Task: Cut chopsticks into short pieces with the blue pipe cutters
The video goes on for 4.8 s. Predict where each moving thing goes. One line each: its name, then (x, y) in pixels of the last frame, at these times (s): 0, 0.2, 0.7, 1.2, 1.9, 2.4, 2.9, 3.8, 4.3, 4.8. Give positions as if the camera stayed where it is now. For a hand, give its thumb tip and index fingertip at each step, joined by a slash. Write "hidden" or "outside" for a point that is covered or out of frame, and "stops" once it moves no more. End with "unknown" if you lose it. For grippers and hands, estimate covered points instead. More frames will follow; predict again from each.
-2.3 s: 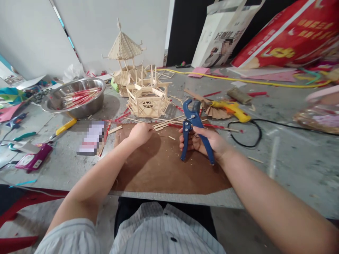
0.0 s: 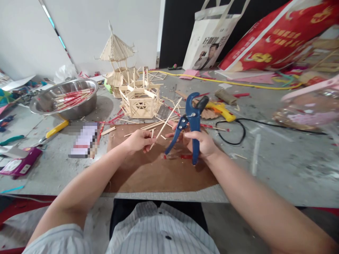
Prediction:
blue pipe cutters: (190, 126) (183, 130) (184, 131) (194, 126) (193, 126) (193, 125) (190, 137) (186, 157) stops
wooden chopstick: (165, 124) (164, 138) (165, 137) (158, 118) (156, 117) (160, 121) (157, 117) (160, 141) stops
left hand: (159, 140)/(154, 144) (163, 145)/(159, 148) (163, 150)/(164, 153) (159, 141)/(160, 143) (158, 142)/(158, 145) (158, 143)/(159, 145) (156, 142)/(156, 146) (155, 160)/(154, 162) stops
right hand: (185, 135)/(178, 126) (181, 142)/(171, 135) (180, 147)/(169, 137) (188, 141)/(178, 130) (187, 138)/(177, 129) (187, 137)/(176, 128) unknown

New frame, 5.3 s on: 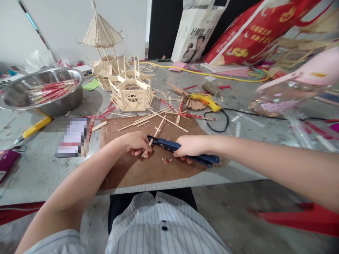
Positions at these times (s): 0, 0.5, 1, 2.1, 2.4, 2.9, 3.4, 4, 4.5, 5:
blue pipe cutters: (179, 149) (178, 148) (177, 149) (176, 149) (177, 149) (176, 149) (178, 149) (175, 140) (178, 140) (174, 139)
wooden chopstick: (156, 134) (155, 134) (155, 134) (154, 131) (155, 132) (154, 131) (156, 130) (158, 120) stops
left hand: (153, 151)/(149, 153) (152, 151)/(149, 153) (153, 151)/(148, 152) (151, 149)/(148, 152) (151, 149)/(147, 151) (151, 149)/(147, 152) (152, 147)/(147, 150) (148, 136)/(146, 141) stops
right hand: (176, 158)/(180, 159) (160, 149)/(178, 157) (161, 136)/(177, 158) (161, 136)/(177, 158) (160, 133)/(175, 157) (163, 134)/(177, 158) (163, 134)/(175, 154) (164, 143)/(172, 147) (175, 148)/(178, 148) (168, 127)/(172, 141)

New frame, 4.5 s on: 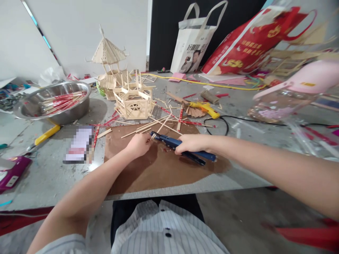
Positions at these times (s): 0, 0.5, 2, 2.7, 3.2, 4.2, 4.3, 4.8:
blue pipe cutters: (179, 146) (175, 146) (173, 140) (173, 130) (173, 127) stops
wooden chopstick: (160, 128) (161, 127) (159, 121) (157, 119) (156, 135) hidden hidden hidden
wooden chopstick: hidden hidden hidden (159, 121) (161, 135) (155, 137) stops
left hand: (151, 142)/(151, 146) (151, 142)/(151, 146) (147, 134)/(145, 135) (145, 130)/(144, 135) (153, 136)/(145, 143) (110, 126)/(107, 129) (107, 128)/(104, 130) (107, 132)/(105, 132)
right hand: (177, 155)/(180, 155) (169, 134)/(174, 148) (175, 148)/(170, 146) (168, 134)/(171, 126) (159, 136)/(160, 137) (166, 132)/(163, 132) stops

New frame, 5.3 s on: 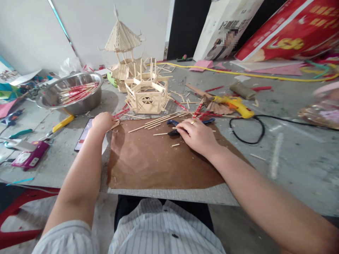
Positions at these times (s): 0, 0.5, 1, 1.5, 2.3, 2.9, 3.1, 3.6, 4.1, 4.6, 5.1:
blue pipe cutters: (185, 124) (185, 124) (185, 124) (185, 124) (185, 124) (185, 124) (185, 124) (185, 124) (192, 136) (195, 115) (189, 123)
wooden chopstick: hidden hidden (188, 129) (176, 130) (173, 129) (172, 127) (172, 127) (172, 124) (159, 120) stops
left hand: (116, 123)/(113, 123) (124, 110)/(124, 108) (165, 136)/(166, 137) (172, 144)/(169, 149) (173, 144)/(168, 148) (172, 142)/(168, 148) (172, 143)/(168, 148) (169, 139)/(167, 145) (155, 134)/(153, 140) (151, 132)/(147, 138) (146, 134)/(147, 136)
right hand: (179, 128)/(177, 130) (183, 126)/(181, 124) (194, 125)/(194, 123) (176, 130)/(177, 129) (173, 131)/(174, 132) (169, 135)/(169, 132) (169, 136)/(170, 133) (174, 132)/(173, 125) (191, 142)/(191, 122) (197, 125)/(193, 114) (192, 132)/(184, 124)

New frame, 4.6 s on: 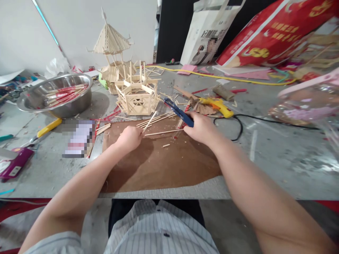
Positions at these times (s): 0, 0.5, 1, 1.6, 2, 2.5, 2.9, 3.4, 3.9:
blue pipe cutters: (183, 116) (178, 124) (177, 124) (178, 125) (178, 124) (178, 124) (178, 124) (178, 124) (183, 122)
wooden chopstick: (150, 121) (152, 122) (153, 122) (154, 123) (154, 123) (155, 124) (155, 125) (155, 124) (152, 128)
left hand: (142, 134)/(139, 140) (137, 136)/(139, 138) (138, 137)/(141, 138) (141, 135)/(141, 140) (144, 135)/(142, 140) (142, 137)/(141, 141) (145, 137)/(143, 141) (145, 138)/(143, 142) (152, 141)/(149, 147)
right hand: (185, 126)/(181, 116) (181, 133)/(173, 125) (181, 133)/(174, 129) (182, 133)/(175, 129) (183, 134)/(176, 131) (183, 134)/(178, 132) (183, 134)/(176, 130) (182, 134)/(179, 132) (186, 133)/(181, 131)

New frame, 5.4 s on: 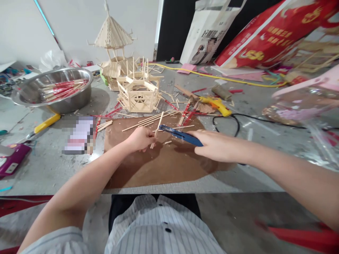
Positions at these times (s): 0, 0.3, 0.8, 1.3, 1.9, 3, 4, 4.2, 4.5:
blue pipe cutters: (190, 139) (191, 141) (185, 147) (185, 148) (184, 148) (184, 127) (194, 117) stops
wooden chopstick: (158, 128) (157, 130) (159, 139) (160, 140) (159, 140) (145, 124) stops
left hand: (158, 140)/(154, 146) (158, 142)/(155, 147) (160, 149)/(157, 152) (160, 150)/(157, 152) (160, 149)/(157, 151) (152, 123)/(149, 128) stops
right hand: (196, 148)/(184, 140) (198, 152)/(194, 152) (187, 154)/(188, 156) (186, 154)/(187, 157) (176, 153)/(184, 158) (180, 133)/(186, 119) (153, 111)/(152, 112) (151, 111)/(150, 111) (153, 113)/(153, 114)

